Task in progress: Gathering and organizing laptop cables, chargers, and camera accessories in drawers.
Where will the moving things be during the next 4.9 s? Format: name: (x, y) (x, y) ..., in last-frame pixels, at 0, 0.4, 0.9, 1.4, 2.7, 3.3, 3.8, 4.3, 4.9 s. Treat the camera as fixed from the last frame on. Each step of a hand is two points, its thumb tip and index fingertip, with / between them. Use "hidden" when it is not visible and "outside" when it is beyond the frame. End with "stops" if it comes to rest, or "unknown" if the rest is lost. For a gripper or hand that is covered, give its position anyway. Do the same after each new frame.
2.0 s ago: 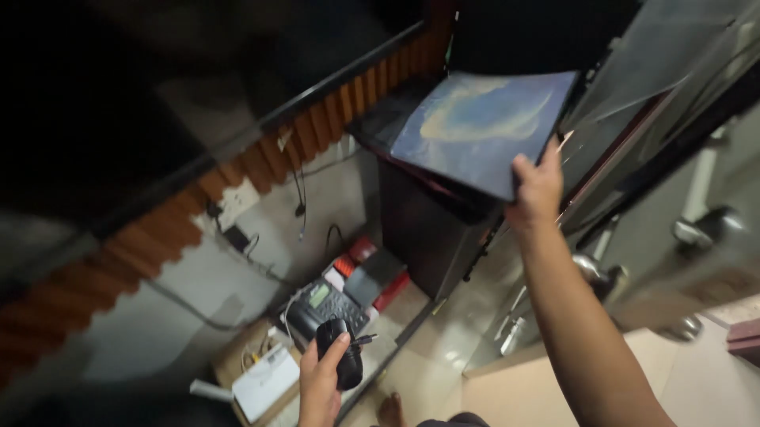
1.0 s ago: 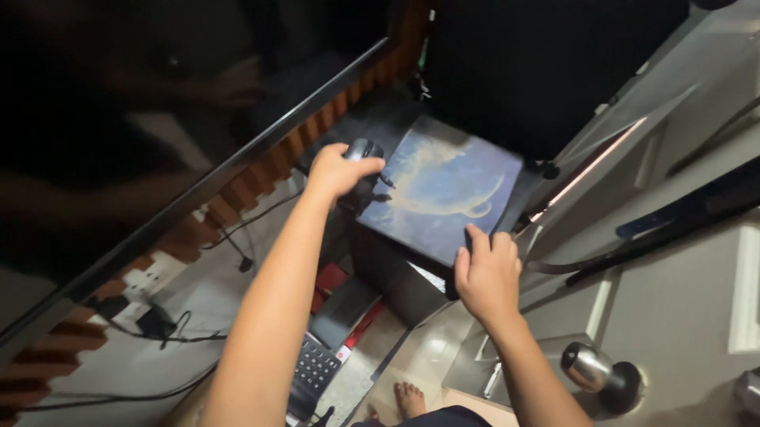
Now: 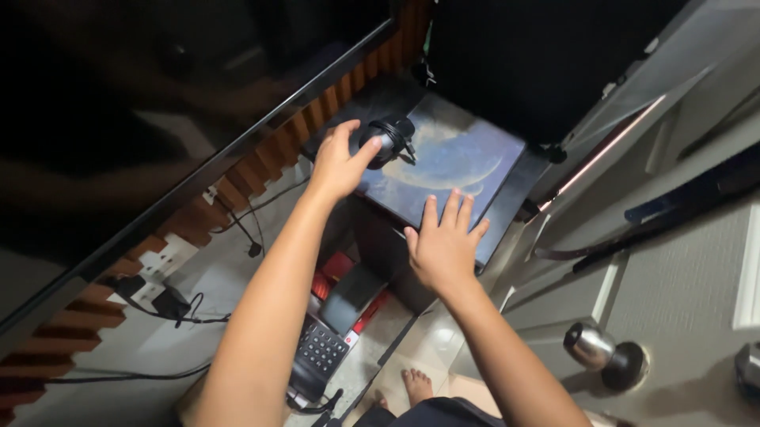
left hand: (377, 142)/(353, 121) (386, 264)/(384, 251) outside outside outside unknown
right hand: (408, 230)/(435, 196) (444, 386)/(453, 354) outside outside outside unknown

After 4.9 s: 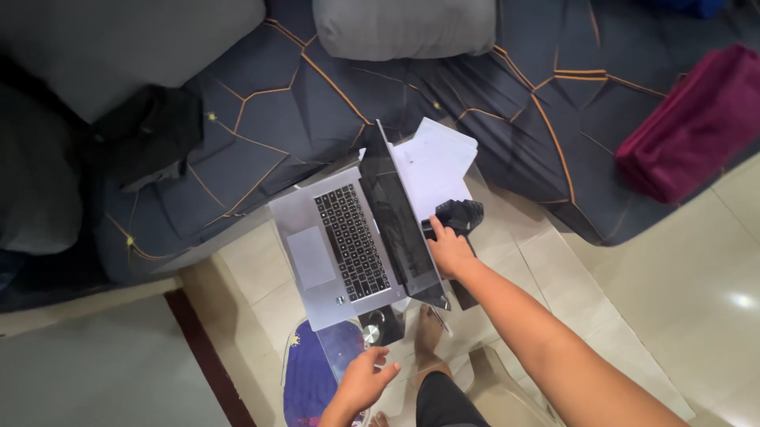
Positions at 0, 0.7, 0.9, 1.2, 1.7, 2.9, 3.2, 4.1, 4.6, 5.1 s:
black camera strap mount: (456, 218) (518, 297) (512, 381) outside outside outside outside outside outside outside
left hand: (397, 365)/(385, 351) (435, 396)/(429, 359) outside/(427, 377) outside outside outside outside outside outside outside
right hand: (438, 262)/(432, 247) (529, 355)/(546, 329) outside outside outside outside outside outside outside outside

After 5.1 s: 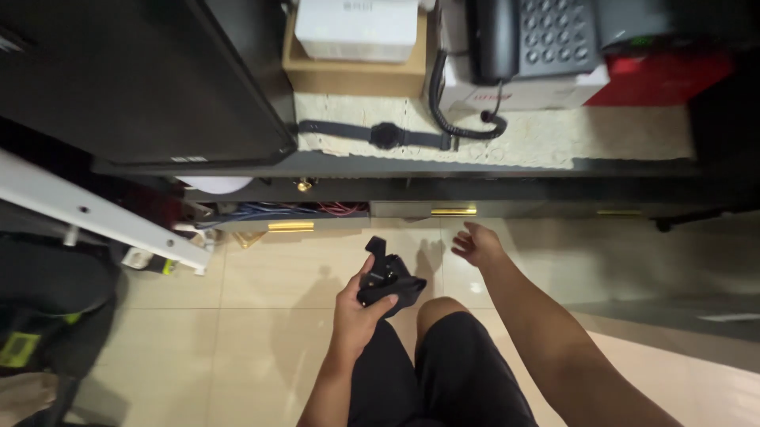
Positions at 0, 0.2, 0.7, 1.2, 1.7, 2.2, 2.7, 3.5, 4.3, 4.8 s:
black camera strap mount: (389, 281) (391, 268) (392, 249) (414, 227) (411, 221) hidden hidden (410, 218) (418, 224) hidden
dark drawer with gold handle: (454, 210) (452, 210) (454, 234) (460, 249) (463, 247) (455, 211) (458, 218) (464, 238) (468, 241) (456, 213)
left hand: (396, 298)/(375, 256) (397, 282)/(376, 246) (397, 264)/(377, 228) (412, 240)/(399, 207) (414, 233)/(379, 207) (389, 257)/(367, 236) (413, 236)/(395, 213) (436, 229)/(417, 224) (442, 249)/(395, 222) (373, 269)/(333, 256)
right hand: (469, 224)/(465, 222) (464, 209)/(460, 207) (465, 240)/(458, 240) (467, 265)/(464, 260) (470, 264)/(466, 259) (464, 218)/(460, 213) (468, 222)/(462, 221) (472, 253)/(466, 250) (472, 253)/(470, 249) (466, 209)/(461, 207)

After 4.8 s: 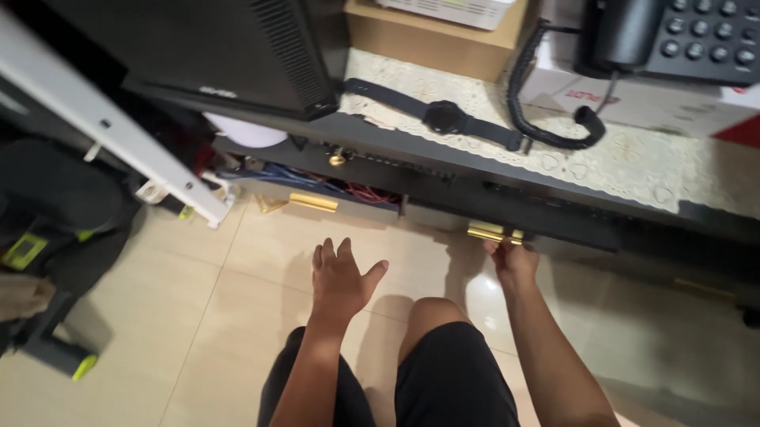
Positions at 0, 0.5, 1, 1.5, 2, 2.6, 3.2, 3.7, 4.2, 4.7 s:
dark drawer with gold handle: (312, 196) (312, 196) (304, 191) (295, 200) (288, 203) (281, 206) (269, 235) (266, 240) (253, 240) (253, 240)
yellowed clear phone case: (271, 204) (271, 204) (271, 204) hidden hidden (238, 271) (191, 177) (219, 178) (199, 176) (188, 192)
brownish translucent phone case: hidden hidden hidden hidden (283, 180) (283, 180) (283, 180) (283, 180) (264, 226) (262, 206)
left hand: (385, 267)/(344, 241) (350, 284)/(312, 260) (259, 241)/(240, 225) (273, 222)/(259, 203) (284, 221)/(280, 197) (205, 281)/(215, 259) (202, 217)/(206, 205) (241, 215)/(243, 202) (225, 223)/(203, 192) (219, 231)/(210, 199)
right hand: (509, 230)/(503, 227) (486, 241)/(486, 243) (312, 203)/(318, 187) (303, 210)/(309, 200) (300, 218)/(305, 211) (305, 223)/(306, 212) (296, 261)/(294, 258) (300, 268)/(294, 260) (283, 269)/(293, 257) (281, 236)/(285, 231)

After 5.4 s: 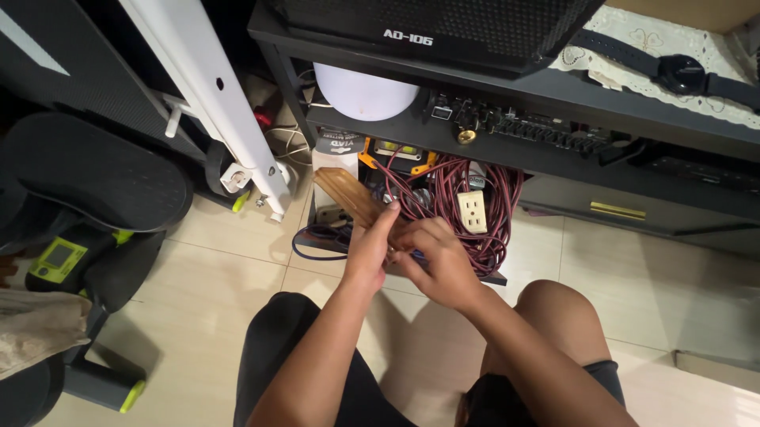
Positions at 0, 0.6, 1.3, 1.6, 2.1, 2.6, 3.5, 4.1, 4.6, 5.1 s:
yellowed clear phone case: (351, 199) (401, 224) (398, 247) (391, 242) (390, 241) (397, 222) (409, 198) (412, 192) (403, 189) (387, 205)
brownish translucent phone case: (359, 199) (402, 217) (397, 240) (393, 237) (393, 236) (399, 218) (411, 194) (414, 189) (406, 186) (390, 201)
white phone case: (329, 196) (329, 196) (345, 180) (347, 180) (349, 183) (355, 174) (329, 207) (328, 211) (333, 204) (338, 197)
coiled blue cable: (338, 240) (338, 240) (338, 240) (338, 240) (338, 240) (338, 240) (338, 240) (338, 240) (338, 240) (365, 243)
left hand: (393, 206)/(390, 207) (376, 190)/(348, 191) (325, 191)/(318, 159) (351, 205)/(313, 153) (345, 202)/(314, 152) (366, 188)/(327, 160) (360, 198)/(350, 154) (358, 199)/(347, 173) (364, 206)/(342, 172) (341, 244)/(318, 239)
right hand: (400, 258)/(403, 247) (422, 233)/(418, 213) (425, 249)/(415, 224) (419, 246)/(411, 222) (421, 243)/(412, 227) (428, 227)/(417, 219) (437, 206)/(421, 195) (452, 201)/(427, 189) (442, 198)/(423, 189) (415, 213)/(406, 211)

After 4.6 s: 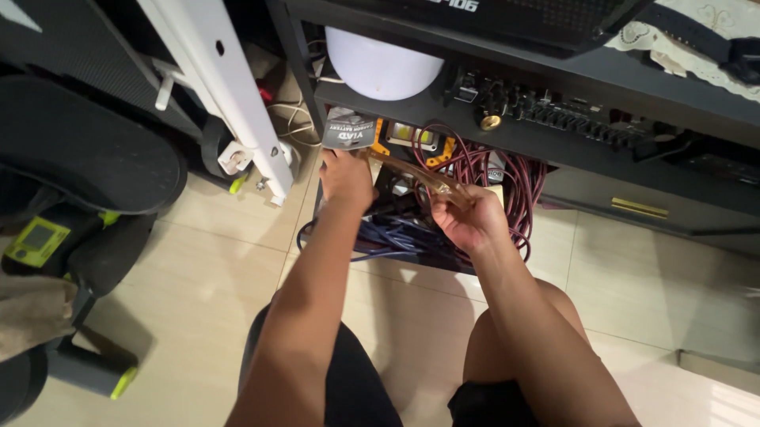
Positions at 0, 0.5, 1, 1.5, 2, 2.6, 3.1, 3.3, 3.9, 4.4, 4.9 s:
yellowed clear phone case: (416, 177) (398, 193) (403, 191) (407, 184) (395, 194) (400, 192) (396, 190) (394, 191) (400, 185) (401, 185) (408, 174)
brownish translucent phone case: (418, 173) (400, 189) (405, 188) (410, 180) (397, 191) (402, 189) (398, 187) (396, 187) (403, 182) (403, 182) (411, 172)
white phone case: (340, 190) (345, 183) (345, 183) (345, 183) (345, 183) (348, 170) (341, 172) (340, 173) (345, 191) (346, 161) (337, 156)
coiled blue cable: (398, 236) (382, 234) (387, 239) (388, 247) (427, 269) (406, 253) stops
left hand: (371, 193)/(350, 156) (347, 232)/(322, 226) (357, 231)/(345, 229) (366, 226)/(358, 226) (426, 262)/(403, 272) (353, 185)/(344, 144) (357, 202)/(344, 151) (354, 184)/(338, 152) (358, 188)/(331, 148) (350, 176)/(330, 156) (351, 191)/(340, 138)
right hand: (457, 188)/(436, 178) (428, 203)/(417, 201) (432, 199)/(417, 190) (443, 196)/(425, 191) (421, 203)/(416, 177) (426, 202)/(422, 175) (424, 198)/(418, 173) (423, 198)/(419, 173) (435, 194)/(421, 175) (430, 193)/(420, 176) (425, 179)/(421, 154)

